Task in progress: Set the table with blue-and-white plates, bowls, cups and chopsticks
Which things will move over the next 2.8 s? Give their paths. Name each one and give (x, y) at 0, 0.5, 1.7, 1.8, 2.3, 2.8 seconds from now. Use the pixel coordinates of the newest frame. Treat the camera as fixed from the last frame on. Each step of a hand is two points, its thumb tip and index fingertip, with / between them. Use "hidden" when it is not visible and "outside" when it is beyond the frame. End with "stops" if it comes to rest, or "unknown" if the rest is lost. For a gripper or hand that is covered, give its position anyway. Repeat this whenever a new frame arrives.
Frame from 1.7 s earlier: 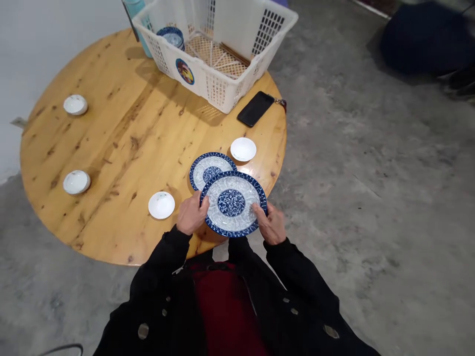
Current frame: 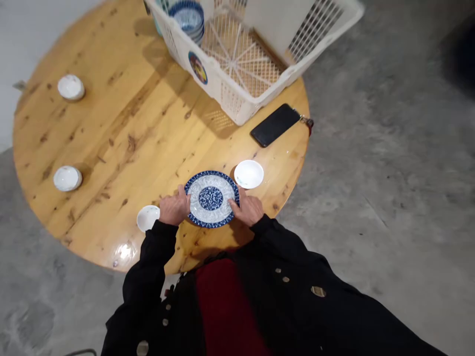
blue-and-white plate stack: (212, 199) (210, 201) (290, 240) (292, 246) (324, 249) (411, 196)
left hand: (189, 197)/(181, 194) (191, 196)/(189, 196) (269, 228)/(262, 213) (271, 231)/(264, 215) (308, 230)/(293, 219) (399, 187)/(367, 178)

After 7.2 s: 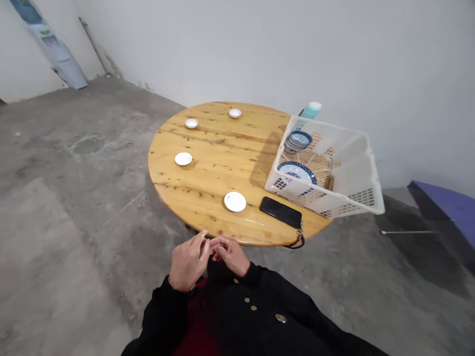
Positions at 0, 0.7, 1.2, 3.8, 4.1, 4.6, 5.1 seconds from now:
small white dish: (235, 113) (235, 113) (235, 113) (203, 112) (192, 120) stops
left hand: (205, 242)/(208, 233) (131, 196)/(137, 192) (107, 167)/(116, 167) (203, 108)/(202, 111) (191, 116)/(192, 120) unknown
right hand: (213, 250)/(210, 246) (150, 206)/(148, 204) (128, 186)/(127, 186) (192, 119)/(192, 126) (192, 120)/(195, 126) (193, 126)/(197, 129) (193, 129)/(194, 129)

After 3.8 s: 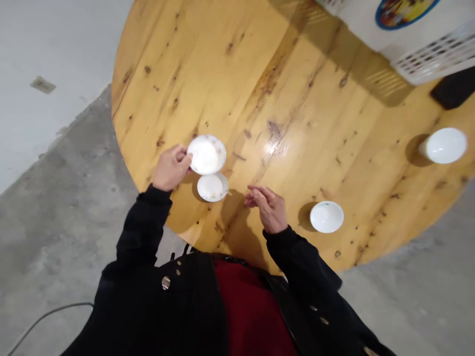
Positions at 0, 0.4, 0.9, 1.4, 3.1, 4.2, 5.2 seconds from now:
small white dish: (206, 154) (216, 187) (211, 183) (239, 187) (330, 214) (406, 288) outside
left hand: (190, 154)/(190, 158) (202, 188)/(202, 185) unknown
right hand: (253, 191)/(247, 190) (228, 187)/(229, 181) (222, 186)/(224, 177) (252, 188)/(245, 186) (342, 220)/(334, 218) (424, 298)/(401, 280) outside

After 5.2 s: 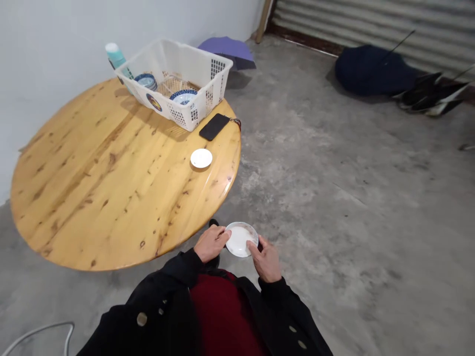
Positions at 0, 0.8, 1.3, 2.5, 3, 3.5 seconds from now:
small white dish: (241, 239) (211, 162) (199, 161) (199, 160) (198, 163) (201, 143)
left hand: (231, 231)/(225, 243) (200, 165)/(202, 168) (191, 166)/(191, 166) (192, 165)/(192, 165) (191, 163)/(192, 168) (195, 137)/(195, 143)
right hand: (249, 240)/(246, 236) (217, 158)/(216, 161) (206, 155)/(203, 155) (205, 154)/(201, 154) (200, 155)/(200, 155) (204, 143)/(202, 142)

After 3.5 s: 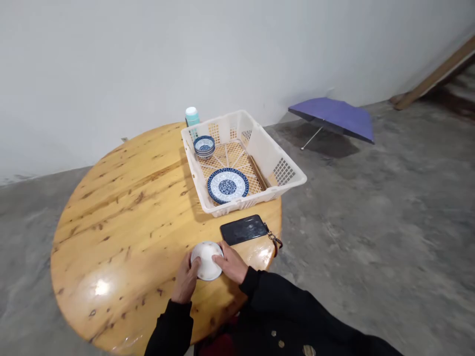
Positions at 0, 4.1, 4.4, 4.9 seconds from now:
small white dish: (207, 260) (232, 142) stops
right hand: (213, 258)/(213, 252) (250, 120)/(245, 121) (299, 148)/(292, 149) (300, 273)/(291, 271)

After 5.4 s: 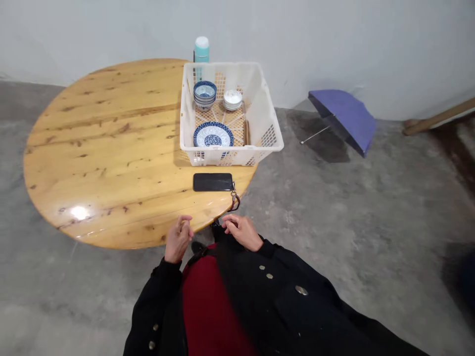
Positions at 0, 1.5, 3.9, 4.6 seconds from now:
blue-and-white plate stack: (213, 137) (213, 137) (223, 107) (151, 275)
left hand: (191, 221)/(193, 222) (197, 186)/(196, 188) (196, 126)/(194, 130) (128, 284)/(129, 290)
right hand: (226, 223)/(221, 223) (225, 193)/(219, 194) (239, 112)/(240, 114) (176, 256)/(178, 249)

